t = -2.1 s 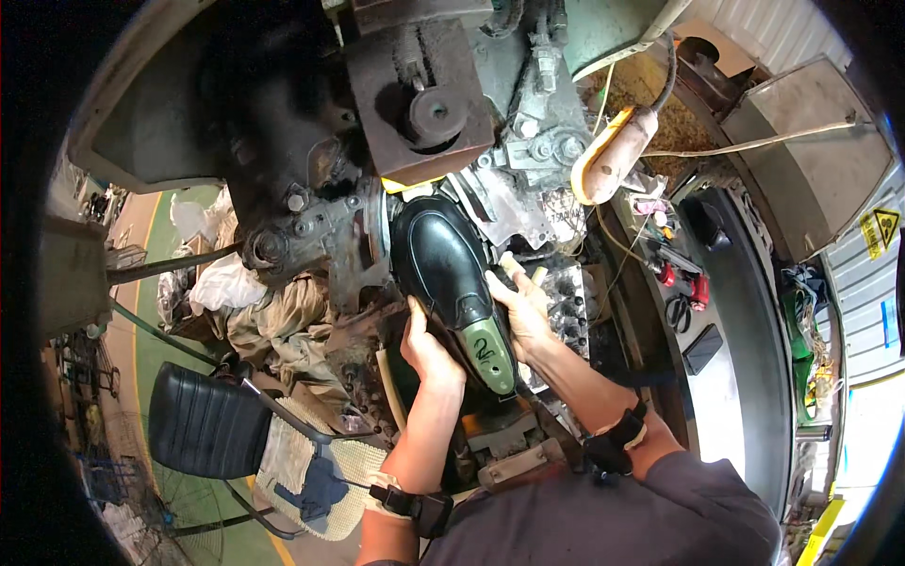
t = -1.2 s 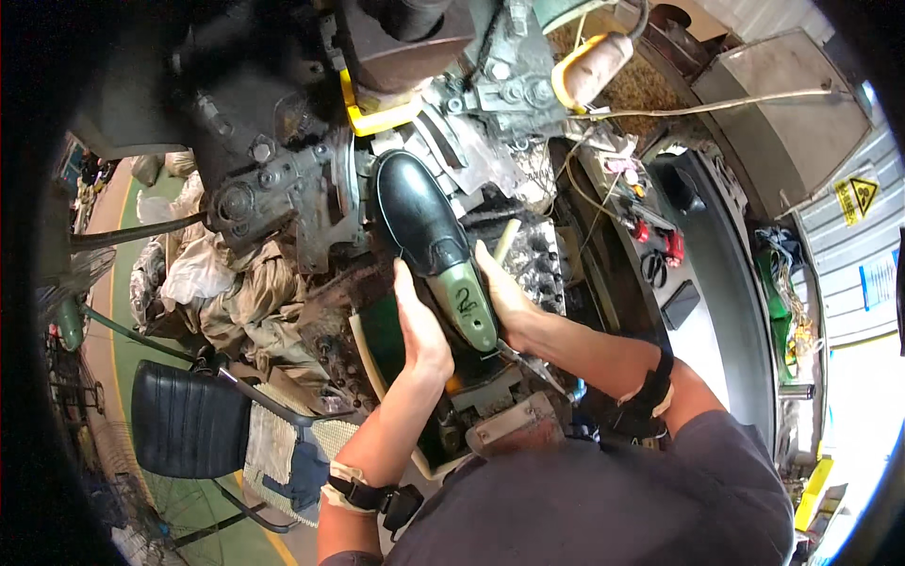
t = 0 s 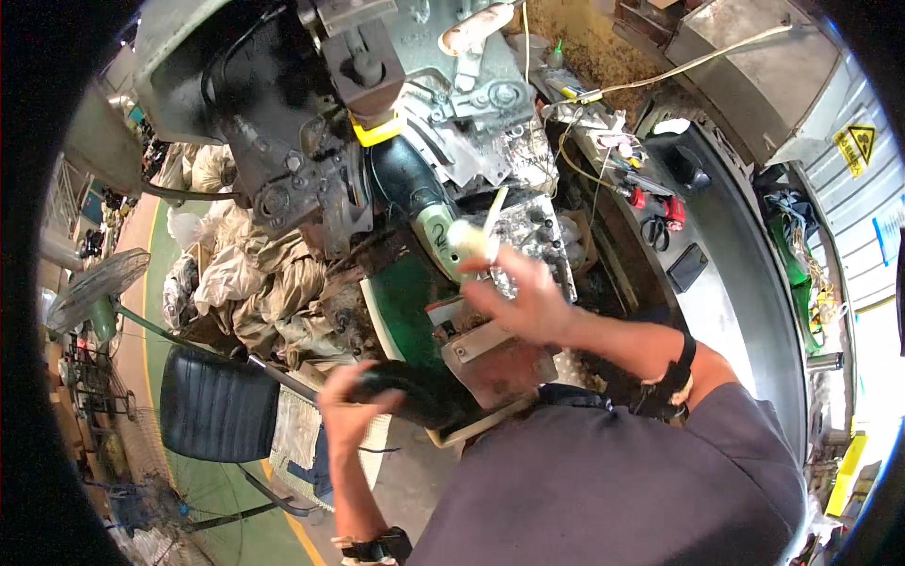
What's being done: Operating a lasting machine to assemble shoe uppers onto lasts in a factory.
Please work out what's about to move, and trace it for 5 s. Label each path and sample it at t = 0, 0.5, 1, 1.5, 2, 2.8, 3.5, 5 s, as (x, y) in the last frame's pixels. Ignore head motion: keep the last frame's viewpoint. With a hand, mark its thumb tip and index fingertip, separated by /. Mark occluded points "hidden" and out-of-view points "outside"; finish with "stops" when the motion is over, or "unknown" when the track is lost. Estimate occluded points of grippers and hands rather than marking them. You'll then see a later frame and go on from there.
black loafer on green last: (410, 393) (542, 339) (749, 321) (733, 383) (761, 495) stops
black leather shoe upper: (682, 163) (682, 163) (682, 163) (682, 163) (694, 181) (747, 312) (752, 371) (696, 370)
green shoe last with white insole: (672, 126) (672, 126) (672, 126) (672, 126) (663, 130) (651, 136) (751, 304) (702, 404)
left hand: (384, 390)/(372, 368) (506, 291)/(493, 258) (700, 232)/(693, 234) (714, 322)/(702, 312) (688, 198)/(693, 178) (643, 140)/(637, 117) (720, 334)/(735, 341) (714, 340)/(704, 328)
right hand: (470, 298)/(464, 260) (555, 410)/(589, 332) (714, 371)/(761, 327) (747, 409)/(745, 405) (732, 501)/(730, 510) (757, 342)/(750, 343) (749, 413)/(746, 400) (679, 415)/(709, 398)

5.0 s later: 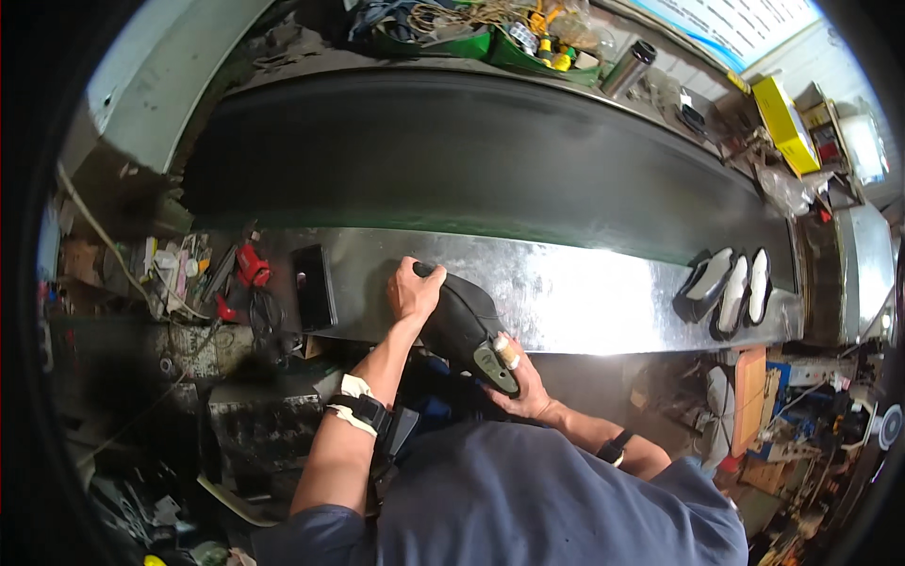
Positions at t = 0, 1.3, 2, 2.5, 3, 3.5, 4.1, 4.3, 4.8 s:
black leather shoe upper: (460, 320) (234, 553) (204, 547) stops
green shoe last with white insole: (493, 365) outside outside outside outside outside stops
left hand: (440, 269)/(419, 268) (251, 554)/(229, 557) (225, 561)/(218, 547) (227, 552)/(221, 540) (231, 545)/(222, 529) outside (342, 534)/(334, 529) (358, 520)/(351, 511) outside
right hand: (488, 391)/(499, 344) (223, 530)/(217, 486) (203, 519)/(195, 487) (205, 515)/(202, 492) (197, 519)/(196, 487) (200, 463)/(208, 436) (214, 395)/(219, 380) (210, 426)/(210, 406) (244, 550)/(228, 549)

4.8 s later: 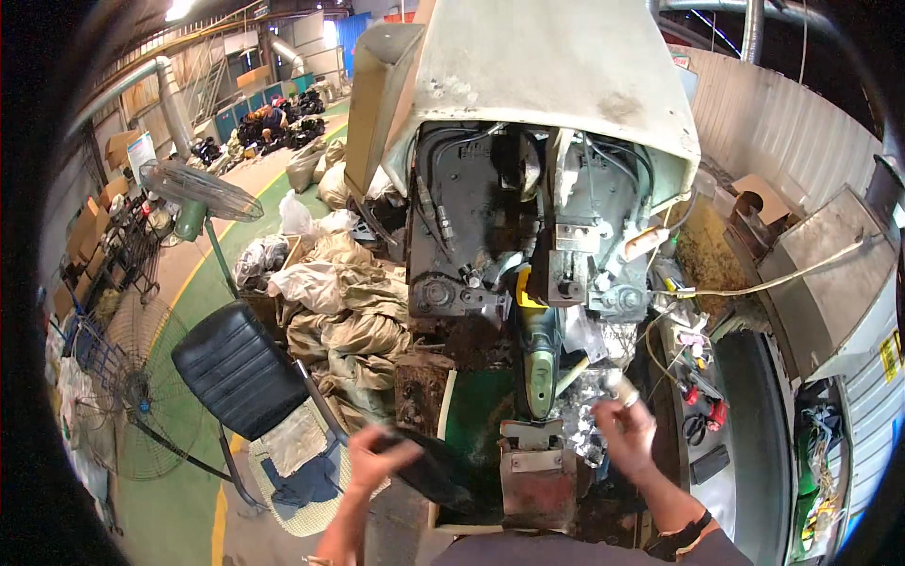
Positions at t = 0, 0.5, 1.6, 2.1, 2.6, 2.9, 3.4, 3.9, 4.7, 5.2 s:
black loafer on green last: (428, 470) (554, 439) outside hidden hidden hidden hidden hidden hidden hidden
black leather shoe upper: (539, 325) (539, 325) (539, 325) (539, 325) (539, 325) (535, 335) (530, 352) (675, 476) (748, 535) (758, 522)
green shoe last with white insole: (540, 379) (540, 379) (540, 379) (540, 379) (540, 379) (538, 372) (556, 396) (691, 530) hidden hidden
left hand: (412, 449)/(402, 437) (556, 398)/(551, 381) (680, 511)/(674, 503) (656, 501)/(655, 490) (584, 506)/(592, 489) (497, 486)/(505, 471) (482, 397)/(476, 375) (689, 432)/(682, 431) (735, 544)/(768, 520) (750, 525)/(774, 510)
right hand: (599, 415)/(604, 397) (549, 511)/(609, 457) unknown

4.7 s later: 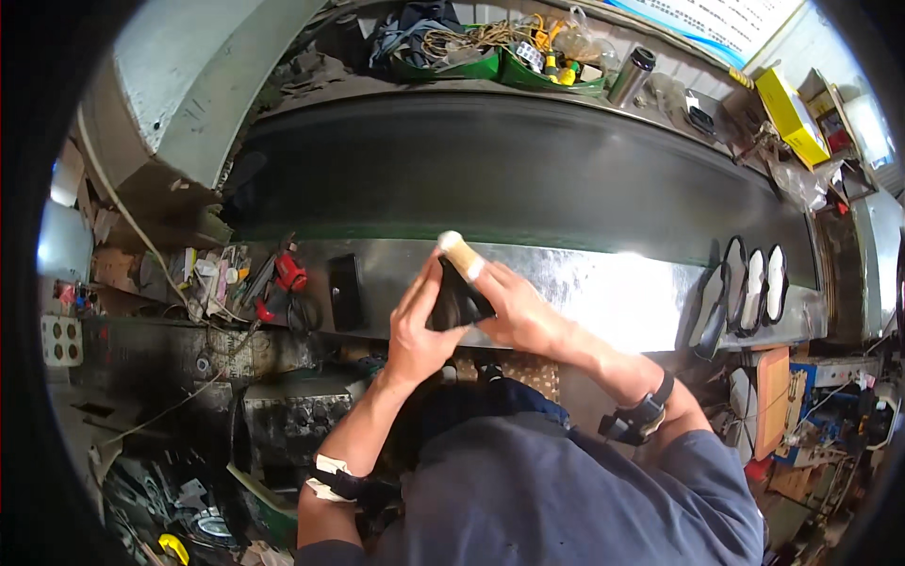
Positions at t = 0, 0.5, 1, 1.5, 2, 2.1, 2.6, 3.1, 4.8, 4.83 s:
black leather shoe upper: (455, 294) (440, 262) (626, 287) (668, 301) stops
green shoe last with white insole: hidden hidden (631, 293) (672, 298) stops
black leather shoe upper: hidden hidden hidden (242, 180) (391, 191) (398, 188) (483, 204) (532, 221) (459, 328) (454, 330)
green shoe last with white insole: hidden hidden hidden hidden hidden hidden (262, 181) (427, 238) (493, 376) (491, 379)
left hand: (463, 317)/(437, 256) (444, 274)/(433, 221) (411, 254)/(411, 237) (260, 202)/(253, 181) (252, 203)/(238, 201) (255, 208)/(240, 207) (270, 200)/(252, 200) (430, 284)/(446, 269) (440, 279)/(423, 281) (435, 282)/(420, 285)
right hand: (489, 319)/(458, 248) (458, 278)/(437, 216) (662, 317)/(687, 297) (552, 272)/(561, 259) (428, 197)/(447, 199) (437, 201)/(451, 201) (521, 227)/(527, 217) (584, 275)/(567, 260) (489, 400)/(505, 345) (489, 405)/(503, 344)

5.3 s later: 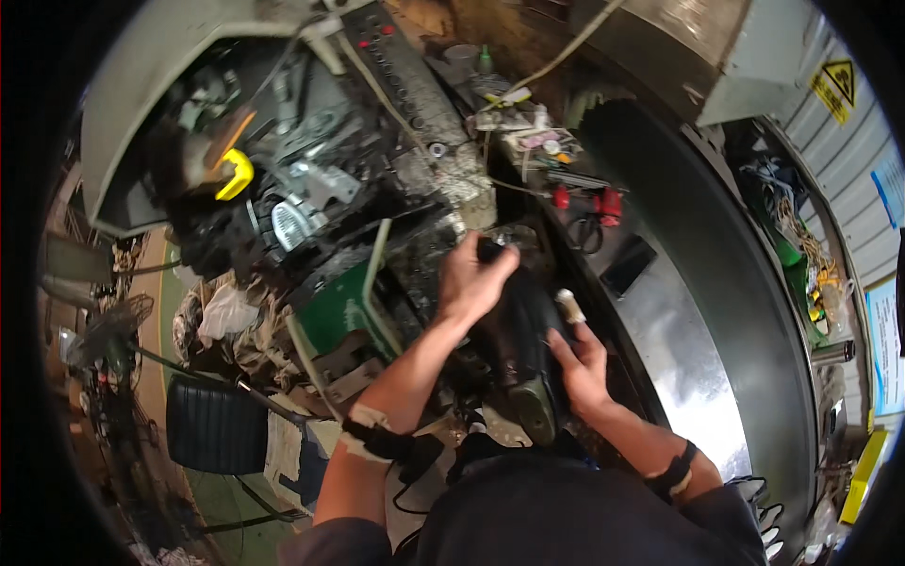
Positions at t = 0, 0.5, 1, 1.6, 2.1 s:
black leather shoe upper: (518, 323) (250, 287) (251, 238) (270, 231) (274, 236)
green shoe last with white insole: (532, 408) (304, 350) (294, 291) (312, 291) (316, 297)
left hand: (513, 247)/(496, 238) (267, 295)/(281, 285) (284, 273)/(293, 272) (296, 275)/(311, 265) (301, 274)/(318, 264)
right hand: (551, 332)/(556, 309) (344, 278)/(352, 266) (335, 241)/(350, 227) (339, 240)/(360, 224) (336, 236)/(358, 225)

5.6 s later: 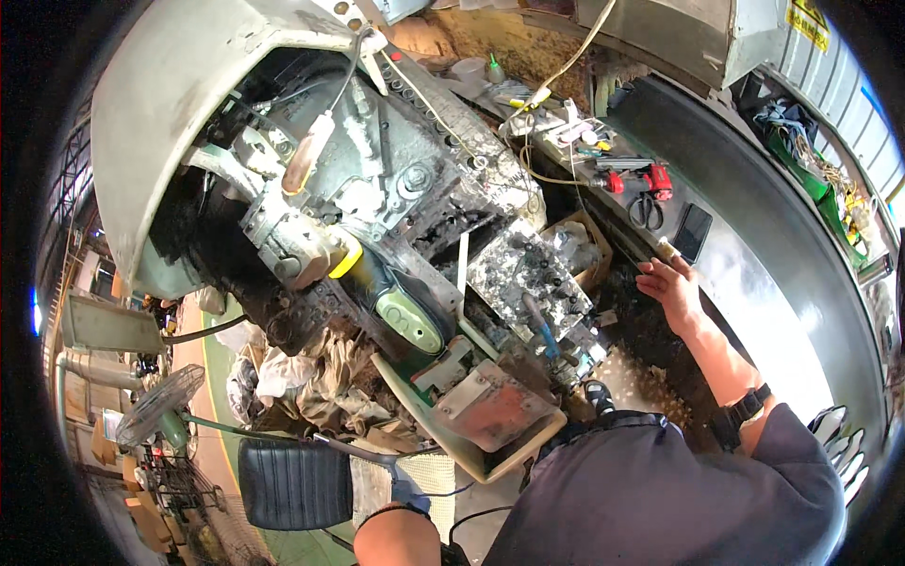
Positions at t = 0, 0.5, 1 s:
right hand: (656, 260)/(655, 248) (525, 294)/(522, 245) (418, 347)/(423, 267)

